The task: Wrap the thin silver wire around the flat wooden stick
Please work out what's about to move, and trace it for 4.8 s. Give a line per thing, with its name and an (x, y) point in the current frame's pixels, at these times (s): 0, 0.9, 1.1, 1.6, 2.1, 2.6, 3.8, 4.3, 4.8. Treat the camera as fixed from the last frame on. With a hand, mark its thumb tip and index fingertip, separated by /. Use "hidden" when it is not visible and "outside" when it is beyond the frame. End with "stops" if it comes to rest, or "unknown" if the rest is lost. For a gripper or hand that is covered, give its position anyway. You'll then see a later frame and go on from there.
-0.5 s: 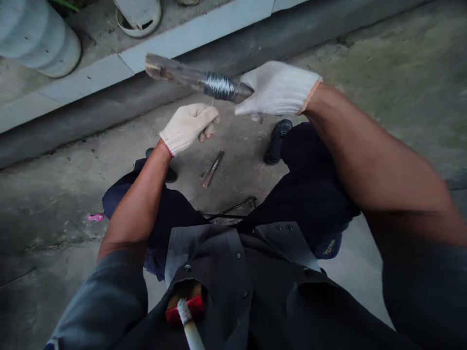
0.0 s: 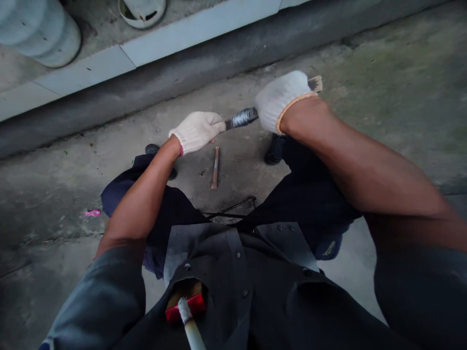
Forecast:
flat wooden stick with wire coil: (229, 88) (219, 94) (219, 97) (211, 94) (231, 43) outside (230, 67) (236, 62) (241, 57)
short wooden wire spool stick: (215, 167) (215, 167) (212, 169) (209, 168) (211, 176) (206, 186) (221, 154) (222, 158) (236, 153)
thin silver wire: (217, 99) (211, 100) (212, 105) (208, 104) (215, 77) (195, 36) (219, 95) (227, 131) (224, 103)

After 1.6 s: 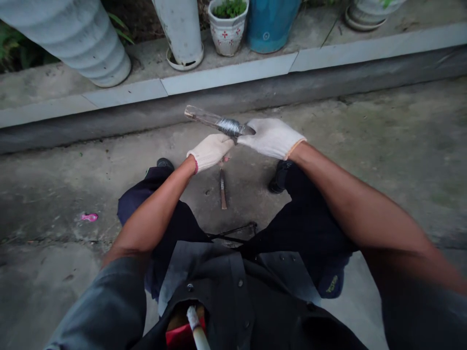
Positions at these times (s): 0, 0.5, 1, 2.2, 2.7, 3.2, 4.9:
flat wooden stick with wire coil: (235, 127) (258, 96) (262, 54) (254, 111) (258, 107) (263, 104) (248, 170)
short wooden wire spool stick: (223, 189) (224, 196) (221, 205) (237, 177) (236, 181) (250, 179) (237, 160)
thin silver wire: (231, 134) (241, 116) (236, 91) (241, 129) (244, 158) (245, 136) (241, 162)
left hand: (233, 145)/(232, 153) (235, 138)/(242, 139) (229, 123)/(236, 120) (243, 142)/(238, 151) (237, 150)/(233, 157) (242, 150)/(238, 157) (236, 147)/(230, 156)
right hand: (238, 142)/(247, 142) (258, 110)/(264, 100) (264, 80)/(280, 60) (258, 125)/(261, 126) unknown

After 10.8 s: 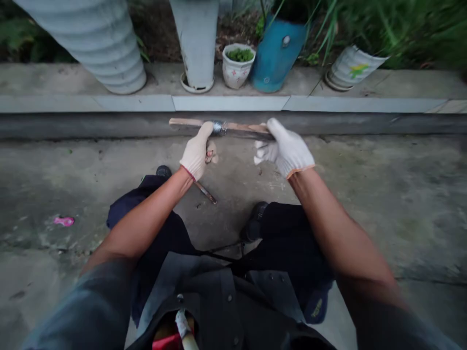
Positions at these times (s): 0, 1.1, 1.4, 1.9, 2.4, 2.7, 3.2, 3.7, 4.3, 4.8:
flat wooden stick with wire coil: (226, 127) (242, 130) (239, 124) (261, 114) (262, 148) (253, 112) (262, 148) (260, 109) hidden hidden
short wooden wire spool stick: (206, 192) (215, 192) (213, 192) (211, 190) (222, 191) (219, 191) (219, 199) (226, 201) (231, 206) (237, 205)
thin silver wire: (217, 130) (232, 132) (229, 128) (239, 136) (246, 156) (238, 132) (244, 154) (246, 133) (240, 157) (247, 138)
left hand: (213, 118)/(220, 138) (230, 128)/(226, 155) (226, 124)/(223, 151) (238, 146)/(240, 148) (241, 149)/(235, 158) (245, 147)/(245, 155) (234, 150)/(230, 158) (250, 149)/(244, 160) (235, 147)/(233, 154) (248, 155)/(247, 162)
right hand: (267, 115)/(254, 125) (269, 112)/(251, 116) (274, 105)/(260, 113) (271, 109)/(275, 107) (279, 119)/(279, 129) (278, 105)/(275, 109) (254, 145)/(267, 148) (292, 101)/(286, 105) unknown

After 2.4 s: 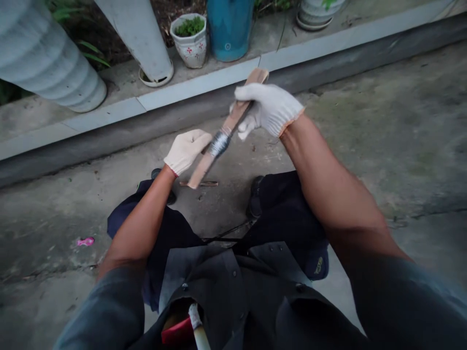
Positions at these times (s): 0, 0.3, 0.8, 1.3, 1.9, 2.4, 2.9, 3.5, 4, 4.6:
flat wooden stick with wire coil: (228, 129) (204, 94) (227, 130) (207, 89) hidden hidden (234, 128) (219, 90) (233, 132) (228, 113)
short wooden wire spool stick: (204, 183) (201, 184) (205, 191) (209, 192) (217, 195) (221, 193) (226, 193) (229, 190) (227, 194) (222, 194)
thin silver wire: (215, 142) (199, 120) (214, 141) (204, 119) (213, 144) (212, 123) (212, 140) (210, 121) (216, 146) (216, 132)
left hand: (210, 136)/(208, 146) (213, 132)/(217, 141) (205, 139)/(204, 148) (216, 134)/(217, 146) (204, 136)/(205, 143) (218, 140)/(220, 147) (204, 135)/(204, 142) (215, 138)/(216, 146) (208, 139)/(208, 146) (215, 142)/(214, 150)
right hand: (233, 93)/(237, 104) (225, 79)/(226, 84) (218, 128)/(232, 127) (237, 70)/(232, 77) unknown

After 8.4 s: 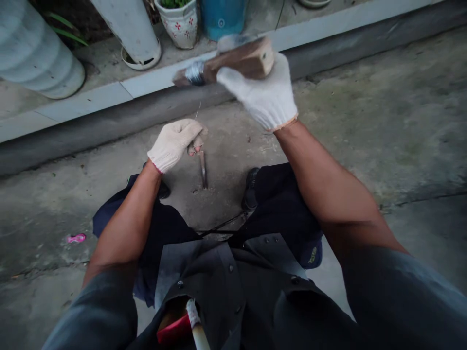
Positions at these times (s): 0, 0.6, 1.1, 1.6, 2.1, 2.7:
flat wooden stick with wire coil: (215, 68) (211, 107) (221, 91) (211, 108) (207, 86) (195, 79)
short wooden wire spool stick: (203, 169) (197, 172) (192, 173) (192, 174) (189, 176) (188, 179)
thin silver wire: (198, 109) (193, 129) (202, 119) (194, 126) (194, 110) (188, 108)
left hand: (202, 124)/(204, 135) (194, 120)/(193, 130) (201, 129)/(199, 139) (192, 117)/(192, 129) (200, 126)/(200, 136) (199, 120)/(201, 133)
right hand: (217, 78)/(232, 51) (232, 70)/(232, 77) (213, 98)/(217, 80) (230, 68)/(226, 82) (215, 92)/(199, 77) (231, 47)/(217, 55)

